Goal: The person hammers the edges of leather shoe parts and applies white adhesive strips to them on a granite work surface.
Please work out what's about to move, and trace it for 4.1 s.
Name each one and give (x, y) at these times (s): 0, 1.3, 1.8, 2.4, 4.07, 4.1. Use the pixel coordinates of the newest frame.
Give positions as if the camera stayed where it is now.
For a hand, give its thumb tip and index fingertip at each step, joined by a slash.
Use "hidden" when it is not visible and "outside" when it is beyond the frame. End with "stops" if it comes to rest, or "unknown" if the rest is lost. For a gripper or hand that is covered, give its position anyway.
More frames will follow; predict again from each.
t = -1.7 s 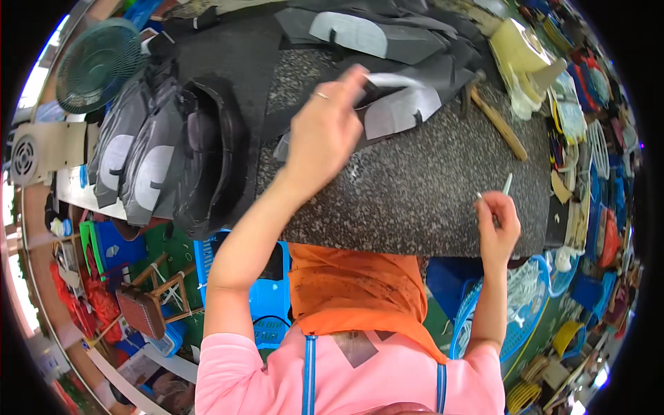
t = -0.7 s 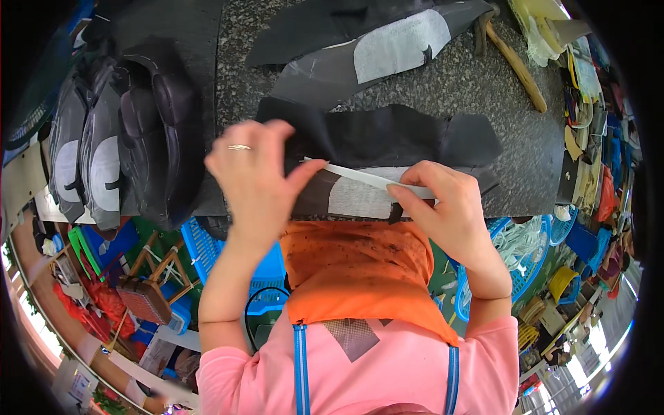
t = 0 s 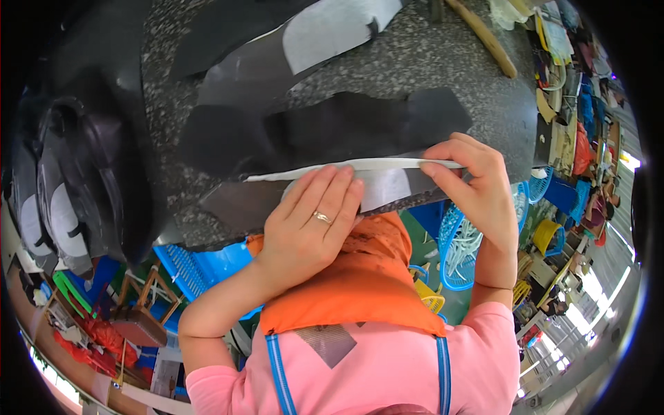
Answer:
black leather shoe upper with grey lining: (332, 150) (340, 189) (343, 190) (365, 185) stops
white adhesive strip: (353, 165) hidden hidden (427, 134) hidden hidden
left hand: (349, 220)/(358, 181) (271, 209)/(266, 180) (267, 242)/(250, 201) (358, 202)/(379, 174) (354, 215)/(355, 201) (354, 215)/(355, 201)
right hand: (421, 168)/(426, 165) (348, 234)/(328, 208) (336, 228)/(322, 208) (431, 184)/(419, 151) (384, 208)/(379, 198) (385, 211)/(379, 200)

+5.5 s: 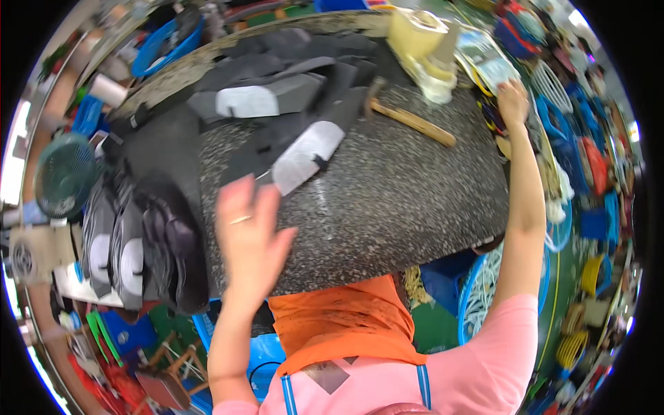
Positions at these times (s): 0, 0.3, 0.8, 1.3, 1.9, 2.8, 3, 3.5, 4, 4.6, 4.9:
black leather shoe upper with grey lining: (296, 147) (304, 144) (311, 255) (311, 255) (321, 254) (319, 270) (318, 269) (317, 268) (312, 265) (330, 263) (327, 262)
white adhesive strip: hidden hidden (352, 293) (312, 270) (333, 259) (275, 271) (378, 247) (370, 240) hidden hidden hidden
left hand: (274, 228)/(258, 182) (306, 181)/(304, 135) (328, 312)/(321, 290) (259, 272)/(244, 257) (339, 296)/(338, 266) (317, 300)/(315, 287) (288, 299)/(291, 288) (265, 304)/(273, 283) (315, 293)/(304, 257) (336, 289)/(346, 266) (335, 285)/(345, 268)
right hand: (502, 90)/(500, 82) (488, 99)/(487, 102) (343, 301)/(345, 289) (334, 268)/(345, 262) (380, 247)/(383, 244) (322, 284)/(317, 274) (319, 293)/(297, 276) (320, 306)/(311, 292) (331, 302)/(322, 285) (387, 262)/(382, 238) (385, 239)/(387, 222)

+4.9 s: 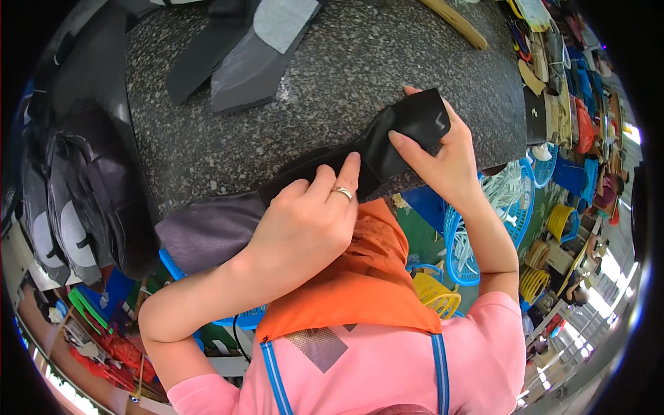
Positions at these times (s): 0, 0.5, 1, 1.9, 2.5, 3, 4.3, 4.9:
black leather shoe upper with grey lining: (316, 176) (309, 169) (317, 179) (294, 180) (240, 165) (119, 164) stops
black leather shoe upper with grey lining: (249, 47) (249, 47) (249, 47) (249, 47) (249, 47) (249, 47) (249, 47) (273, 6)
bunch of white adhesive strips: hidden hidden hidden hidden hidden (484, 205) (571, 224) (499, 53)
left hand: (326, 206)/(339, 183) (338, 196)/(352, 170) (301, 199)/(304, 187) (297, 222)/(305, 199) (191, 188)/(142, 128) (111, 149)/(74, 128) (237, 50)/(221, 16) (287, 31)/outside
right hand: (395, 147)/(397, 124) (408, 136)/(414, 114) (352, 208)/(356, 177) (340, 203)/(339, 190) (285, 200)/(285, 174) (470, 208)/(492, 224) (584, 241)/(584, 228) (517, 69)/(513, 57)

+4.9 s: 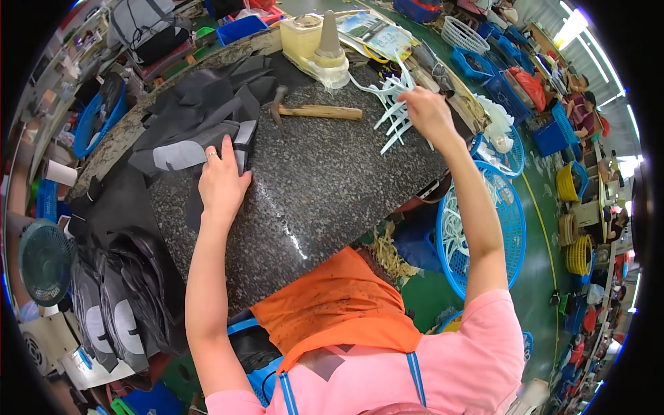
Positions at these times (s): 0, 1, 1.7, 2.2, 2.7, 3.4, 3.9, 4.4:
black leather shoe upper with grey lining: (230, 161) (275, 251) (275, 251) (274, 254) (285, 246) (279, 259) stops
white adhesive strip: hidden (301, 276) (281, 271) (285, 260) (297, 253) (330, 218) (321, 234) (320, 232)
left hand: (246, 173)/(225, 140) (282, 300)/(267, 282) (253, 293)/(246, 269) (305, 293)/(300, 268) (307, 288)/(300, 259) (275, 300)/(272, 289) (241, 292)/(224, 262) (273, 310)/(251, 267)
right hand: (408, 104)/(401, 97) (319, 277)/(306, 270) (300, 270)/(307, 263) (314, 249)/(321, 245) (340, 230)/(360, 224) (280, 275)/(262, 264) (303, 296)/(281, 281) (301, 297)/(289, 288)

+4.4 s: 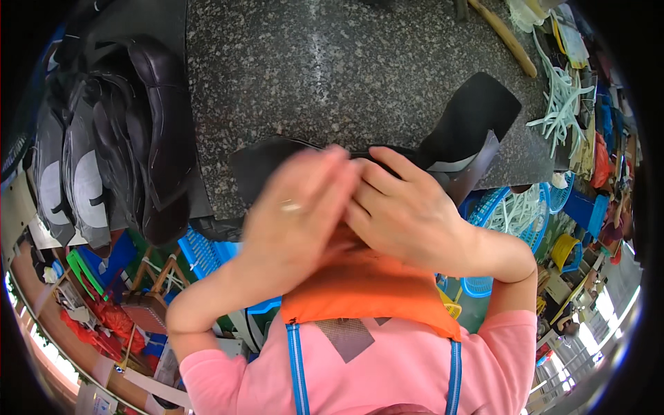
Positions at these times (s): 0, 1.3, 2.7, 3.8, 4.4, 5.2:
black leather shoe upper with grey lining: (379, 164) (381, 152) (394, 165) (378, 179) (398, 168) (396, 166)
left hand: (320, 220)/(334, 156) (409, 183)/(421, 167) (380, 186)/(378, 179) (306, 220)/(333, 169) (363, 198)/(379, 179) (359, 206)/(376, 187)
right hand: (372, 221)/(362, 203) (473, 148)/(482, 133) (410, 197)/(410, 186) (380, 210)/(381, 203) (428, 205)/(423, 180) (401, 208)/(403, 202)

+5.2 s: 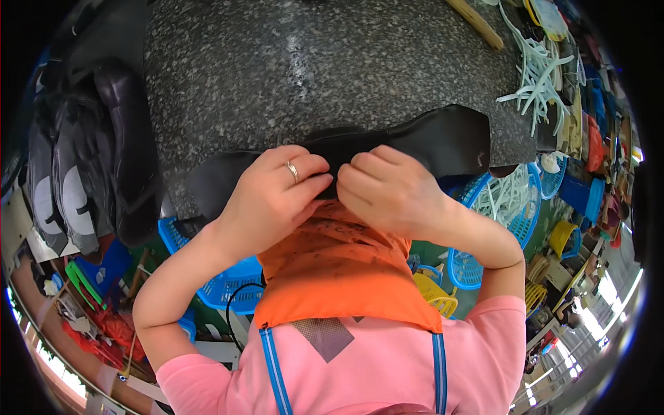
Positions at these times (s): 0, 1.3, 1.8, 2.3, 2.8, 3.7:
black leather shoe upper with grey lining: (340, 156) (568, 66) (283, 149) (278, 154) (283, 159) (282, 164)
left hand: (312, 201)/(324, 179) (330, 198)/(291, 179) (356, 173)/(363, 137) (370, 159)/(366, 149) (357, 167)/(377, 132) (334, 180)/(343, 164)
right hand: (356, 200)/(357, 193) (456, 104)/(469, 91) (404, 144)/(424, 155) (403, 156)/(402, 140) (392, 145)/(409, 144) (397, 152)/(412, 151)

